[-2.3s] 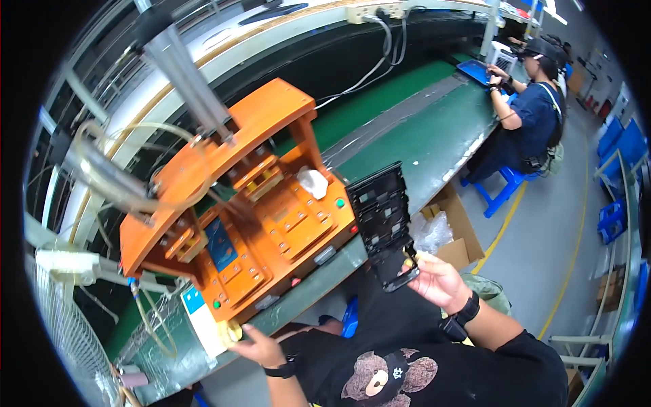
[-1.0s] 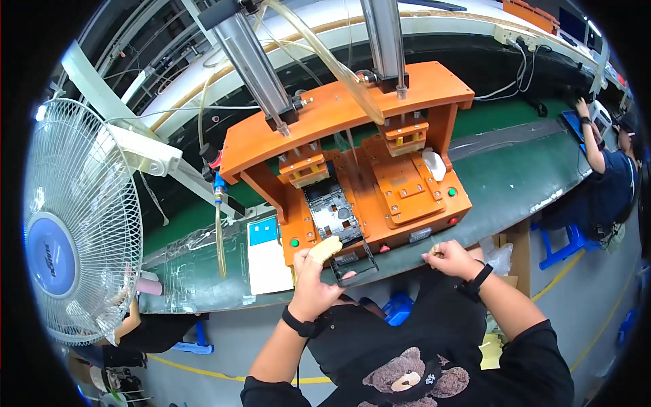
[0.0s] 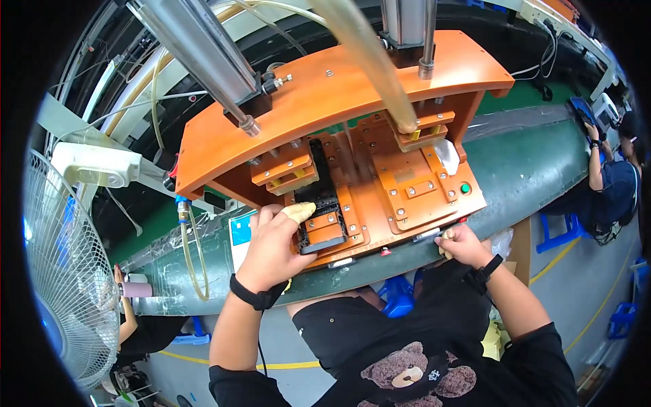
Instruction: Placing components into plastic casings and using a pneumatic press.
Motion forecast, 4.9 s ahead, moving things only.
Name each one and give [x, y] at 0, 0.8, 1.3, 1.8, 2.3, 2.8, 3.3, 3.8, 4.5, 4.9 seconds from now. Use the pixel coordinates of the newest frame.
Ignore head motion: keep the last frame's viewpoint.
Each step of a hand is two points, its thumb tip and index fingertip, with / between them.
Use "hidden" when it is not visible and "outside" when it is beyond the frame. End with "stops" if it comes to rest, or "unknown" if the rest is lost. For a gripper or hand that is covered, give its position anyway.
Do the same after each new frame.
yellow backing sheet: [242, 250] [242, 250] [242, 250] [256, 258] [246, 290] [330, 327] [363, 325] [453, 291] [485, 342] hidden
blue adhesive film: [241, 229] [241, 229] [241, 229] [241, 229] [242, 279] [302, 315] [345, 316] [392, 314] [421, 325] [406, 337]
left hand: [306, 253]/[312, 210] [309, 280]/[287, 250] [295, 291]/[266, 268] [282, 292]/[275, 283] [245, 326]/[243, 326] [352, 353]/[333, 339] [369, 327]/[362, 320] [320, 319]/[321, 310] [378, 318]/[380, 310] [368, 326]/[367, 317]
right hand: [436, 240]/[444, 251] [439, 238]/[445, 250] [441, 237]/[447, 249] [439, 234]/[445, 246] [389, 296]/[383, 292] [347, 321]/[335, 314] [380, 342]/[375, 331] [472, 286]/[471, 279] [506, 313]/[512, 311] [345, 282]/[338, 252]

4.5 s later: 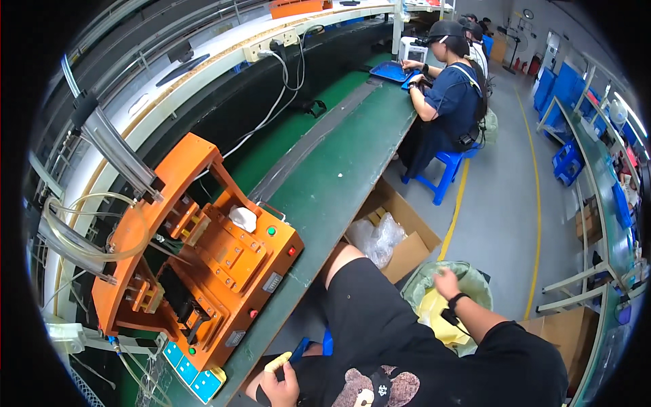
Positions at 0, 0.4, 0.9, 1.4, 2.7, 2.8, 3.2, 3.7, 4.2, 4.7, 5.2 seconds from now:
black plastic casing: [183, 302] [183, 302] [169, 306] [316, 161] hidden hidden hidden [229, 157] [229, 157] hidden hidden
black plastic casing: hidden hidden [282, 121] [282, 121] [282, 121] [282, 121] [282, 121] [282, 121] [275, 131] [309, 146] [237, 320]
blue adhesive film: [302, 349] [298, 363] [234, 369] [198, 313] [182, 299] [182, 299] [181, 294] stops
left hand: [286, 362]/[285, 357] [286, 373]/[280, 367] [218, 372]/[216, 369] [179, 308]/[172, 300] [173, 313]/[167, 307] [172, 316]/[167, 311] [177, 325]/[171, 318] [192, 347]/[185, 332] [186, 344]/[176, 333] [193, 350]/[174, 340] [315, 379]/[272, 354]
right hand: [433, 274]/[438, 268] [230, 350]/[204, 331] [193, 319]/[188, 316] [375, 158]/[365, 159] [281, 166]/[282, 170] [281, 166]/[282, 170] [287, 162]/[287, 167] [286, 148]/[290, 134] [272, 152]/[279, 148] [329, 163]/[323, 170] [320, 346]/[272, 349]

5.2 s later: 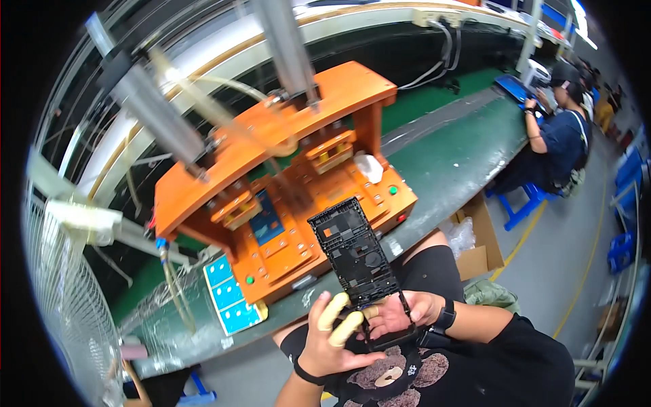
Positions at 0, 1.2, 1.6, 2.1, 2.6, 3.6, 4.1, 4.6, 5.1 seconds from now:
black plastic casing: [361, 270] [266, 239] [269, 247] [269, 247] [269, 247] [269, 247] [266, 239] [340, 263] [401, 228]
blue adhesive film: [240, 316] [240, 316] [240, 316] [240, 316] [240, 316] [177, 334] [283, 345] [283, 300] [270, 248]
left hand: [381, 351]/[361, 314] [272, 276]/[266, 242] [271, 306]/[248, 282] [263, 311]/[243, 293] [270, 323]/[252, 310] [167, 346]/[165, 344] [266, 361]/[257, 352] [253, 312]/[246, 301] [236, 237]/[233, 233]
right hand: [414, 320]/[354, 308] [388, 293]/[373, 287] [383, 303]/[368, 293] [364, 320]/[348, 308] [301, 342]/[286, 331] [285, 338]/[263, 328] [296, 261]/[282, 256] [418, 288]/[400, 286] [461, 261]/[453, 256]

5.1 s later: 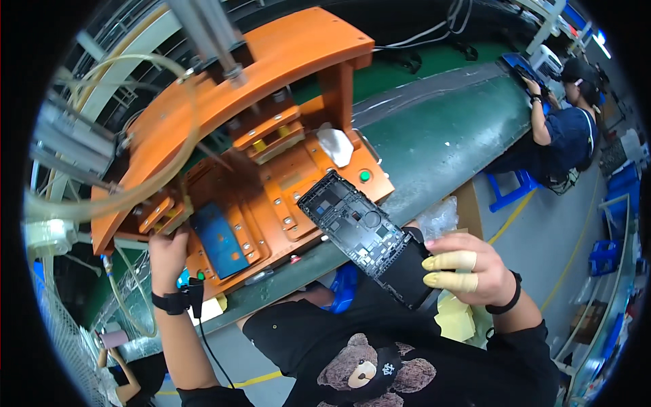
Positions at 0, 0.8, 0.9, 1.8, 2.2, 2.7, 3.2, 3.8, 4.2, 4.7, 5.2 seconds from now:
black plastic casing: [366, 236] [430, 132] [431, 124] hidden hidden [323, 102] hidden hidden hidden hidden hidden
black plastic casing: [410, 63] [410, 63] [410, 63] [410, 63] [410, 63] [387, 51] [430, 84] [295, 305] [206, 290] [199, 245] [214, 244]
blue adhesive film: [219, 240] [210, 203] [217, 198] [214, 211] [209, 217] [209, 217] [209, 217] [209, 217] [209, 217] hidden hidden
left hand: [185, 226]/[183, 220] [168, 207]/[161, 191] [175, 197]/[168, 180] [164, 180]/[155, 175] [178, 224]/[174, 216] [218, 274]/[198, 249] [222, 281]/[196, 255] [332, 353]/[291, 318] [259, 299]/[231, 269] [220, 269]/[209, 236] [225, 286]/[190, 252]
right hand: [438, 281]/[429, 279] [473, 155]/[466, 148] [475, 140]/[468, 134] [365, 92]/[365, 100] [363, 93]/[364, 102] [375, 85]/[381, 78] [440, 113]/[428, 118] [375, 318]/[310, 301] [303, 292]/[274, 281] [364, 295]/[349, 284] [341, 307]/[325, 294]

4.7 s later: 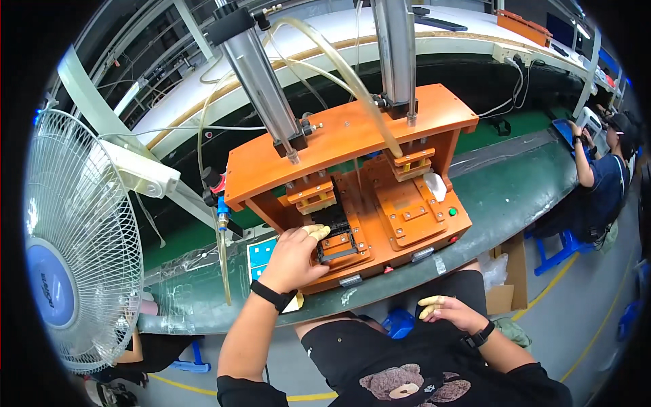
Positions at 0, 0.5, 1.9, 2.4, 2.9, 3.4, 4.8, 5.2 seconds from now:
black plastic casing: [332, 229] [333, 237] [333, 237] [333, 237] [332, 228] [501, 190] hidden hidden
black plastic casing: [503, 127] [503, 127] [503, 127] [503, 127] [503, 127] [503, 127] [503, 127] [468, 123]
blue adhesive film: [258, 273] [258, 273] [275, 275] [202, 319] [325, 302] [330, 227] [340, 209] [340, 209]
left hand: [324, 263]/[325, 232] [323, 279]/[303, 241] [282, 278]/[279, 275] [204, 330]/[194, 321] [298, 296]/[296, 277] [304, 212]/[307, 200] [326, 266]/[314, 244] [328, 267]/[307, 238]
right hand: [432, 314]/[420, 304] [412, 321]/[399, 309] [307, 329]/[296, 308] [338, 310]/[322, 290] [362, 247]/[347, 239] [538, 216]/[530, 212] [448, 155]/[456, 141] [449, 148]/[461, 145]

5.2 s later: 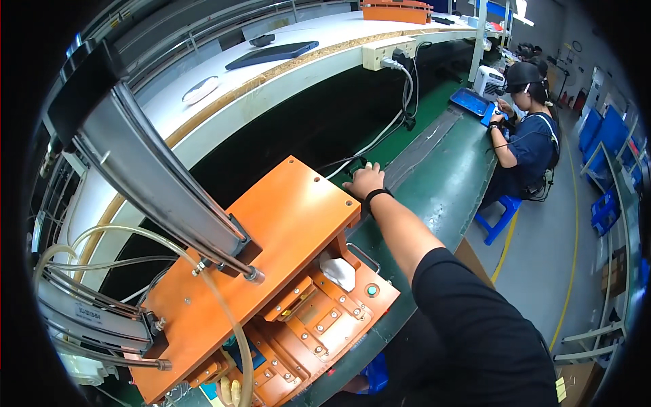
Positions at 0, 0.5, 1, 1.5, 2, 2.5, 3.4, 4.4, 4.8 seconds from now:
black plastic casing: [355, 166] [337, 166] [450, 237] outside outside [250, 393] [251, 383] [259, 380] [259, 380]
left hand: outside/[235, 383] [262, 406]/[232, 383] [263, 399]/[231, 382] outside outside outside/[236, 392] [267, 400]/[250, 375] outside/[250, 397] outside/[256, 398]
right hand: [346, 187]/[358, 176] [336, 181]/[347, 175] [437, 238]/[419, 236] outside/[351, 405] [356, 406]/[327, 405] [385, 392]/[365, 385] [387, 388]/[368, 380] [381, 397]/[363, 387] [370, 405]/[354, 395]

